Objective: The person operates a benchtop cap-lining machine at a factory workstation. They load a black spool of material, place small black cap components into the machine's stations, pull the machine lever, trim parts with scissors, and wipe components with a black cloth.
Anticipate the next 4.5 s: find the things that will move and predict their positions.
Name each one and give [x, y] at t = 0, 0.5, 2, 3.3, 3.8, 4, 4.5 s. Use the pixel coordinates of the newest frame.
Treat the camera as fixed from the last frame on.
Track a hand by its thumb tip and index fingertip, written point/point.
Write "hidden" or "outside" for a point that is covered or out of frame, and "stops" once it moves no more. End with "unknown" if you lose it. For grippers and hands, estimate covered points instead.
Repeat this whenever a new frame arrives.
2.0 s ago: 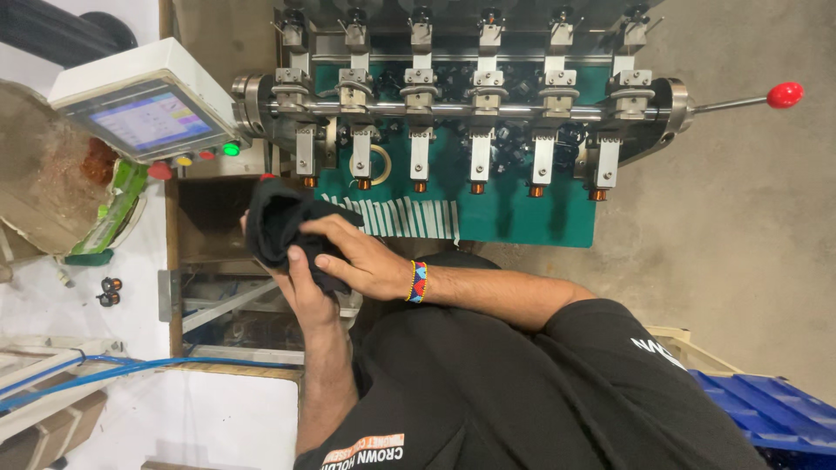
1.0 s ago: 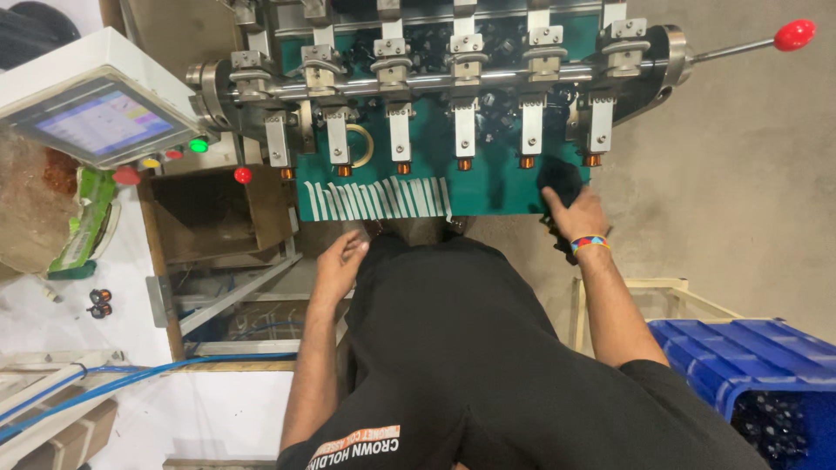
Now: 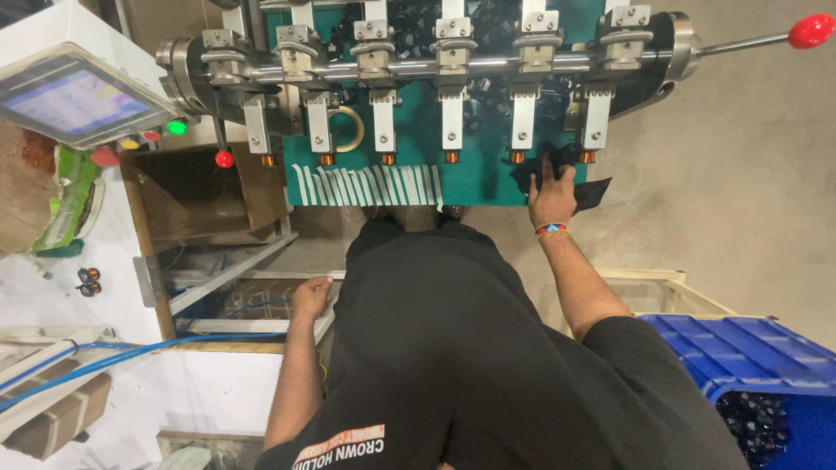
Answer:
black cloth: [559, 176] [448, 191] [395, 228] [217, 287] [105, 267] [120, 260] [103, 294]
left hand: [336, 268]/[332, 271] [390, 214]/[386, 201] [404, 230]/[401, 208] [229, 269]/[238, 266] [151, 261]/[133, 255] [152, 258]/[156, 250] [126, 285]/[149, 283]
right hand: [525, 169]/[540, 145] [433, 169]/[447, 143] [429, 215]/[427, 215] [136, 212]/[124, 204] [173, 256]/[178, 261] [172, 242]/[181, 256] [172, 288]/[160, 289]

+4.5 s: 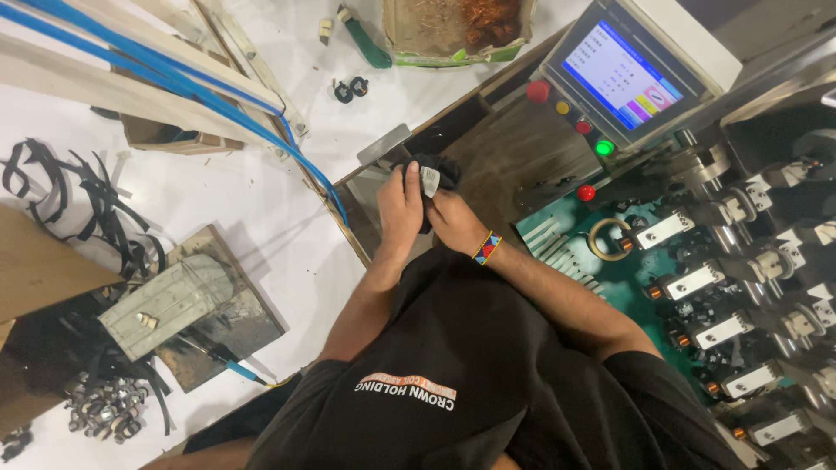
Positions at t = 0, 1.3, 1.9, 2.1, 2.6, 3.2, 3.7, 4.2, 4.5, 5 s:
black cloth: [432, 176] [311, 136] stops
black-handled scissors: hidden hidden [676, 458] outside outside outside outside outside outside outside
left hand: [416, 166]/[415, 175] [513, 255]/[502, 233] [717, 423]/[705, 417] outside outside outside outside outside outside outside
right hand: [427, 202]/[417, 190] [756, 395]/[759, 387] [677, 467]/[692, 457] outside outside outside outside outside outside outside

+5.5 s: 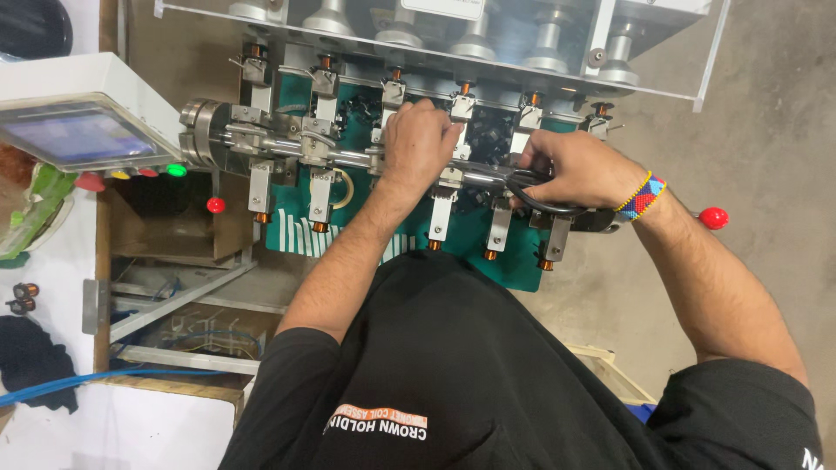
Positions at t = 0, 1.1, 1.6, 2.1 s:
black-handled scissors: [516, 184] [451, 162] [485, 191] [370, 153]
left hand: [460, 129]/[446, 133] [395, 115]/[384, 117] [434, 118]/[422, 122] [328, 97]/[315, 101]
right hand: [522, 198]/[532, 168] [457, 174]/[465, 152] [489, 211]/[492, 168] [374, 173]/[385, 131]

